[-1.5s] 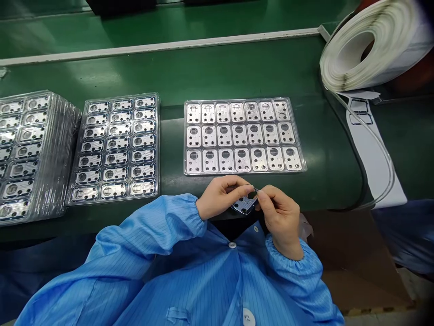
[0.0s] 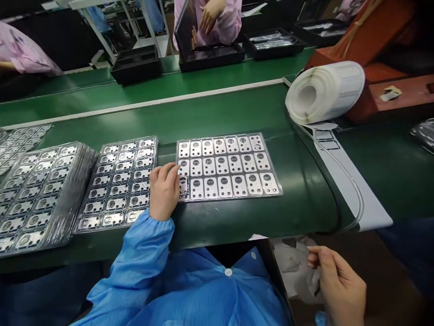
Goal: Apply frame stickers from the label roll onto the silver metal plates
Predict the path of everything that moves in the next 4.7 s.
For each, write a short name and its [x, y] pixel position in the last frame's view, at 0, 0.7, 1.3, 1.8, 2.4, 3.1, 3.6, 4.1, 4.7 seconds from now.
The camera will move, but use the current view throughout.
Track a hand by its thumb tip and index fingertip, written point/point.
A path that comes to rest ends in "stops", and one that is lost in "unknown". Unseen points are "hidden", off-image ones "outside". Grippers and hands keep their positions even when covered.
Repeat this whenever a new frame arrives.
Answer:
black frame sticker: hidden hidden hidden [390, 263] [422, 255] [430, 260] outside [330, 263] [252, 224]
left hand: [179, 177]/[180, 166] [190, 204]/[192, 182] [237, 243]/[252, 226] [393, 273]/[371, 229] [404, 258]/[418, 249] [421, 261]/[399, 251] [416, 312]/[394, 242] unknown
right hand: [318, 250]/[308, 251] [365, 254]/[337, 253] [328, 222]/[325, 223] [411, 285]/[386, 261] outside outside outside [340, 267]/[358, 274] [264, 233]/[262, 231]

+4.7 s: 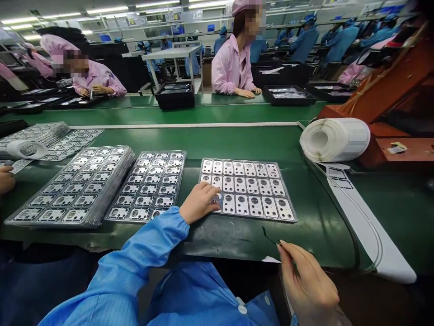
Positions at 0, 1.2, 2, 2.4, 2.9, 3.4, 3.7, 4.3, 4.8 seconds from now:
silver metal plate: [216, 199] [248, 223] stops
black frame sticker: [271, 237] [252, 225] [252, 224] [252, 225] [251, 225] [251, 224] stops
left hand: [220, 206]/[221, 195] [247, 215]/[247, 224] [245, 211]/[251, 223] [248, 217]/[248, 224] [248, 217]/[248, 224] [247, 216]/[247, 225] [253, 228]/[249, 224] stops
right hand: [281, 249]/[281, 243] [255, 235]/[255, 235] stops

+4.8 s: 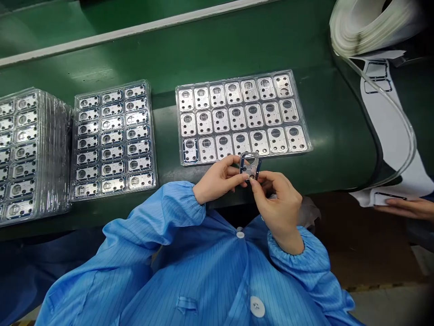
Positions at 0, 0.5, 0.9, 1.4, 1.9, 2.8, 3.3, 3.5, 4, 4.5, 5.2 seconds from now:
silver metal plate: [250, 166] [249, 165] [245, 159] [247, 161] [247, 162] [252, 166] [254, 171] [253, 172] [253, 177] [248, 194] [206, 144]
black frame sticker: [250, 166] [249, 165] [245, 160] [247, 161] [247, 162] [252, 166] [254, 171] [253, 172] [253, 177] [248, 194] [206, 144]
left hand: [254, 177]/[248, 166] [252, 174]/[242, 167] [252, 169]/[240, 164] [251, 171]/[242, 165] [254, 173]/[242, 165] [255, 179]/[252, 165] [258, 179]/[257, 168] [255, 174]/[257, 170] [258, 177]/[258, 171] [258, 179]/[253, 185] [208, 132]/[203, 132]
right hand: [255, 178]/[255, 178] [258, 183]/[252, 175] [254, 186]/[248, 174] [260, 182]/[253, 169] [266, 177]/[262, 159] [258, 169]/[255, 169] [262, 167]/[257, 169] [261, 168]/[256, 171] [262, 170]/[258, 176] [257, 182]/[256, 194] [418, 219]/[384, 215]

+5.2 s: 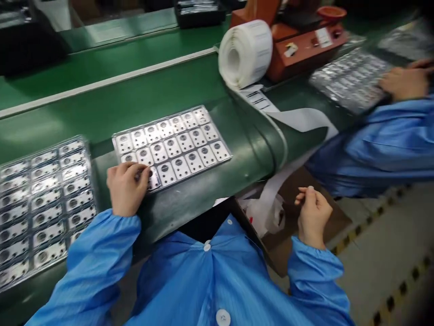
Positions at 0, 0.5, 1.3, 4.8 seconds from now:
white label roll with trailing strip: [245, 54] [245, 54] [242, 54] [228, 62]
left hand: [150, 169]/[148, 168] [158, 179]/[160, 171] [233, 93]/[227, 94] [235, 6]/[236, 22]
right hand: [310, 187]/[299, 190] [328, 148]/[337, 143] [298, 141]/[295, 140] unknown

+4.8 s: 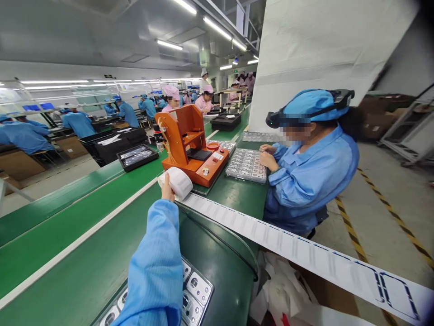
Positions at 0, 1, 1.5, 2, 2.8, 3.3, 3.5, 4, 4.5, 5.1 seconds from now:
white label roll with trailing strip: [176, 183] [176, 183] [180, 185] [186, 186] [180, 183] [182, 184] [182, 183] [184, 185] [190, 190] [188, 191]
left hand: [168, 173]/[172, 175] [181, 176]/[181, 179] [177, 189]/[176, 191] outside outside [295, 322]/[278, 305] [286, 288]/[278, 285] [280, 307]/[282, 323] outside outside

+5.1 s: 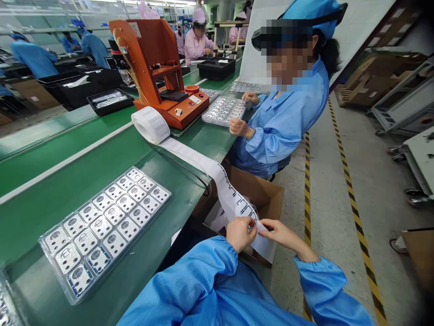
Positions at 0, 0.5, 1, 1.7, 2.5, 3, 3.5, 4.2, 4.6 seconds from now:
silver metal plate: [115, 243] [115, 243] [115, 243] [115, 243] [115, 243] [115, 243] [115, 243] [115, 251] [118, 254]
white label roll with trailing strip: [151, 125] [150, 125] [150, 125] [150, 126] [151, 127] [145, 135] stops
black frame sticker: [254, 223] [255, 224] [248, 220] [244, 222] [252, 247] [164, 215] [152, 217] stops
left hand: [257, 229]/[257, 227] [253, 228]/[241, 220] [247, 226]/[242, 219] [243, 226]/[243, 220] [238, 219]/[241, 223] [193, 284]/[195, 262] [123, 257]/[110, 242] [122, 257]/[108, 243] [120, 256]/[123, 245]
right hand: [257, 232]/[255, 230] [261, 229]/[255, 225] [255, 221]/[252, 215] [249, 218]/[248, 221] [262, 244]/[255, 248] [175, 214]/[167, 217] [156, 220]/[160, 215] stops

